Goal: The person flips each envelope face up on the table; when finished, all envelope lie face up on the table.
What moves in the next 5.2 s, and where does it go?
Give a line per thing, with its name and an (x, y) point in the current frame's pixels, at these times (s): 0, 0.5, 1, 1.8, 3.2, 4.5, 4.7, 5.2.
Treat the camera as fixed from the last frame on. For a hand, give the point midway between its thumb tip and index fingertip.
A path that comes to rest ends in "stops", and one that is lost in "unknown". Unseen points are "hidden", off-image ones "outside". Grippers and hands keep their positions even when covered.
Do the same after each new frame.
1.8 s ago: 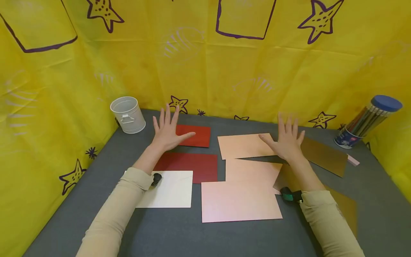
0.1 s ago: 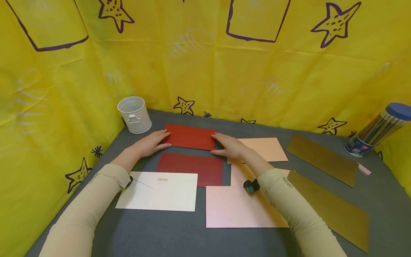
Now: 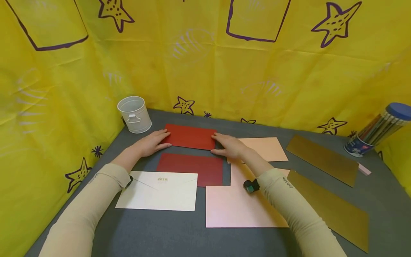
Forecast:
bright red envelope: (189, 137) (189, 135) (188, 130) (186, 131) (178, 131) stops
left hand: (166, 139) (166, 139) (160, 127) (158, 131) (148, 132) (184, 137) (205, 145) (230, 157)
right hand: (209, 144) (210, 143) (211, 131) (212, 133) (200, 139) (242, 144) (258, 147) (274, 155)

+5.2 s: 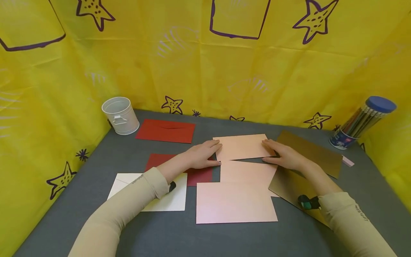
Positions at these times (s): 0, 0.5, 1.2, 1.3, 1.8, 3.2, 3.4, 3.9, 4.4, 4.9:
pale pink envelope with seal: (243, 147) (242, 147) (241, 146) (241, 146) (243, 142) (230, 139) (226, 139) stops
left hand: (219, 155) (218, 155) (218, 154) (218, 154) (218, 147) (200, 136) (199, 136) (198, 140) (199, 142) (201, 144)
right hand: (262, 151) (262, 153) (261, 153) (261, 153) (265, 146) (254, 144) (250, 145) stops

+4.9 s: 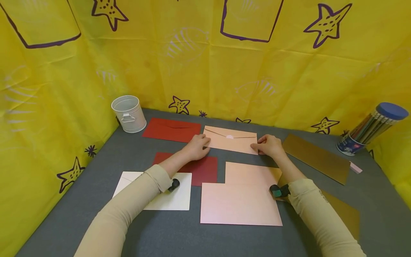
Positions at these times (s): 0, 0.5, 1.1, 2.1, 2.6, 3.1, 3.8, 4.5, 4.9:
gold-brown envelope: (316, 158) (316, 158) (316, 158) (316, 158) (317, 156) (310, 159) (309, 160) (312, 150) (312, 150)
left hand: (207, 144) (210, 145) (210, 145) (261, 151) (281, 150) (281, 153) (279, 154) (281, 141) (276, 143)
right hand: (254, 145) (254, 143) (256, 144) (320, 157) (327, 169) (325, 172) (328, 176) (343, 162) (334, 167)

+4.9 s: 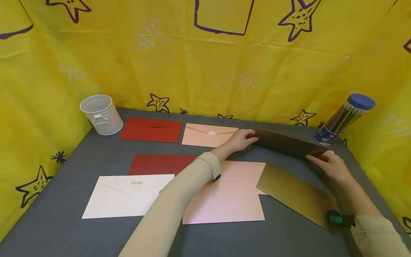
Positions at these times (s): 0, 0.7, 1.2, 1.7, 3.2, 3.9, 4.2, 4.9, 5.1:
gold-brown envelope: (290, 144) (276, 141) (273, 144) (272, 144) stops
dark red envelope: (163, 166) (163, 166) (163, 166) (163, 166) (163, 166) (163, 166) (162, 172) (166, 175) (166, 175)
white envelope: (130, 196) (130, 196) (130, 196) (130, 196) (130, 196) (129, 199) (129, 200) (131, 208) (130, 211)
pale pink envelope: (223, 201) (223, 201) (223, 201) (223, 201) (223, 201) (223, 201) (223, 202) (227, 210) (228, 212)
left hand: (257, 138) (247, 141) (248, 145) (238, 147) (147, 174) unknown
right hand: (311, 159) (301, 150) (300, 150) (293, 145) (187, 173) (188, 181) (189, 183) (191, 196) (191, 193)

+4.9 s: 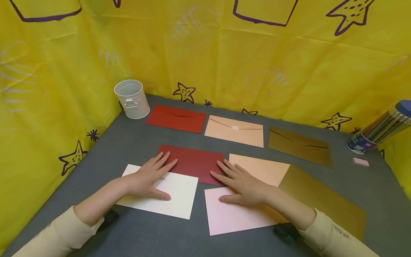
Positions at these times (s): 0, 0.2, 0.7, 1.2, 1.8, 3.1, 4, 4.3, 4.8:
dark red envelope: (190, 165) (189, 165) (189, 165) (189, 164) (189, 164) (184, 150) (165, 148) (160, 148) (160, 148)
left hand: (170, 179) (170, 182) (167, 181) (171, 178) (173, 170) (157, 149) (137, 138) stops
right hand: (212, 188) (213, 185) (211, 174) (211, 175) (208, 176) (209, 156) (193, 158) (187, 159) (187, 158)

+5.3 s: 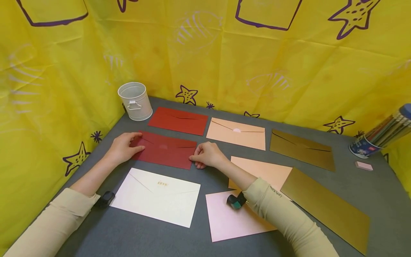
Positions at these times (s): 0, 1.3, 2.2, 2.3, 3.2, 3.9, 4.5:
white envelope: (157, 196) (158, 197) (167, 210) (166, 213) (169, 212) (170, 212) (173, 219)
pale pink envelope: (247, 213) (247, 213) (247, 213) (247, 213) (252, 204) (260, 211) (271, 219)
pale pink envelope: (263, 174) (263, 174) (263, 174) (263, 174) (263, 174) (264, 174) (273, 183)
left hand: (138, 141) (173, 190) (184, 224) (184, 231) (198, 218) (215, 218) (227, 222)
right hand: (190, 160) (212, 178) (233, 176) (232, 177) (234, 187) (244, 218) (256, 228)

